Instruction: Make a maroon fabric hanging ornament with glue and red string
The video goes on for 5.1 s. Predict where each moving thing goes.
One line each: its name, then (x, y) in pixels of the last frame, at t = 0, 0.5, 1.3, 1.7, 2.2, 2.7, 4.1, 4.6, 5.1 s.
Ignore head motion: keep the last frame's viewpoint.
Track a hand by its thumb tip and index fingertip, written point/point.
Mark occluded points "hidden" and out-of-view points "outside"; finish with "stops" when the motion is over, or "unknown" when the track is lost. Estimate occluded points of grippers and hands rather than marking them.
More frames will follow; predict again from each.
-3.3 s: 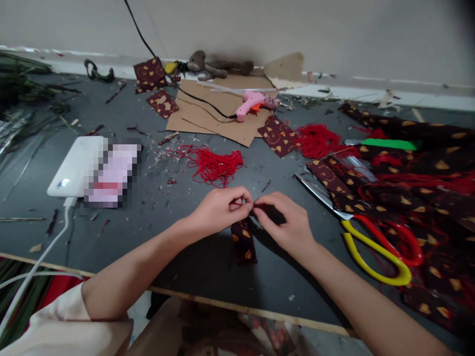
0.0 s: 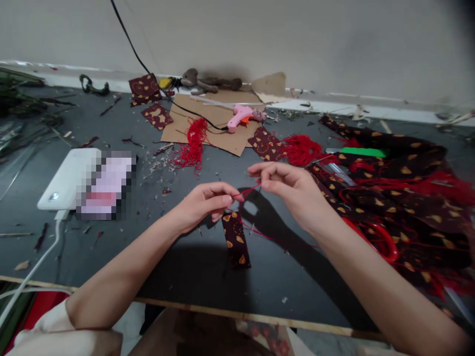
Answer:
long red string strand: (249, 193) (249, 196) (229, 191) (220, 181) (217, 182) (208, 187) (200, 190) stops
left hand: (237, 199)/(239, 200) (239, 206)/(245, 180) (180, 156)/(178, 179) (138, 139)/(146, 152) (121, 136)/(129, 135) (109, 140)/(121, 156) (113, 139)/(135, 142) (252, 210)/(260, 205) (250, 213)/(246, 220)
right hand: (259, 181)/(264, 187) (247, 198)/(252, 204) (270, 213)/(271, 216) (274, 207)/(277, 210) (269, 208)/(270, 210) (270, 207)/(271, 208) (270, 209)/(271, 209) (257, 221)/(260, 222) (257, 222)/(258, 228)

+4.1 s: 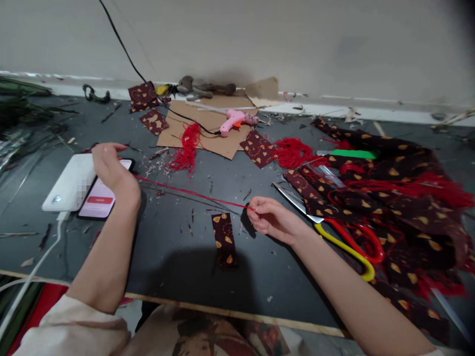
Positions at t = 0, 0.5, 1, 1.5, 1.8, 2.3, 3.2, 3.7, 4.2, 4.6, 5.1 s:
left hand: (110, 146)/(130, 148) (238, 211)/(247, 207) (237, 214)/(233, 221) (236, 209)/(235, 218) (238, 210)/(236, 219) (239, 214)/(236, 220) (236, 213)/(231, 219) (239, 214)/(232, 221) stops
right hand: (254, 211)/(256, 210) (244, 222)/(247, 223) (244, 223)/(243, 229) (242, 222)/(240, 227) (243, 220)/(241, 225) (247, 218)/(244, 221) (247, 219)/(244, 223) (247, 219)/(245, 222) (247, 221)/(244, 225) (247, 224)/(245, 231) (244, 225)/(243, 231)

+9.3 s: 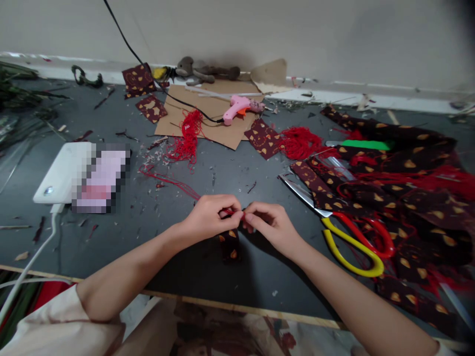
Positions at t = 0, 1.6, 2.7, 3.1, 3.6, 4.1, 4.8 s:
long red string strand: (190, 192) (276, 218) (195, 203) stops
left hand: (237, 212)/(236, 218) (181, 188)/(177, 198) (250, 210)/(241, 219) (248, 211)/(241, 219) stops
right hand: (244, 215)/(246, 226) (418, 241)/(414, 264) (250, 220)/(254, 228) (253, 207)/(251, 215) (249, 213)/(250, 212) (250, 212)/(251, 213) (253, 210)/(253, 209)

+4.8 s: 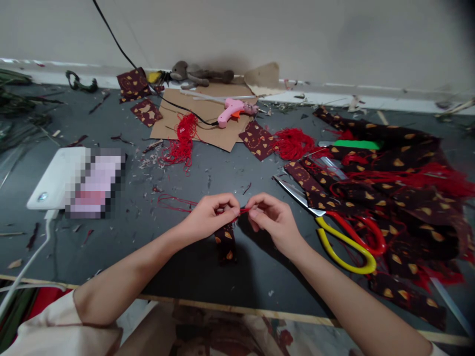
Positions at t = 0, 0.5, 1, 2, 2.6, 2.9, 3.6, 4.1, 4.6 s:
left hand: (239, 211)/(235, 217) (239, 210)/(235, 217) (239, 209)/(234, 215) (238, 199)/(231, 207) (240, 204)/(236, 211) stops
right hand: (247, 211)/(247, 210) (245, 211)/(247, 212) (246, 209)/(249, 211) (240, 213)/(241, 216) (248, 206)/(249, 208) (248, 205)/(249, 207) (250, 208)/(243, 207) (243, 209)/(243, 215) (241, 211)/(241, 219)

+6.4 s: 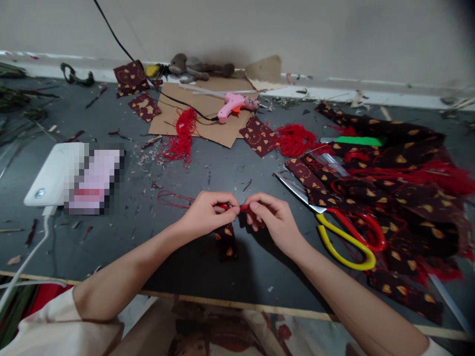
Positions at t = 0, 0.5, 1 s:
right hand: (248, 203)/(245, 211) (249, 202)/(249, 212) (254, 195)/(242, 207)

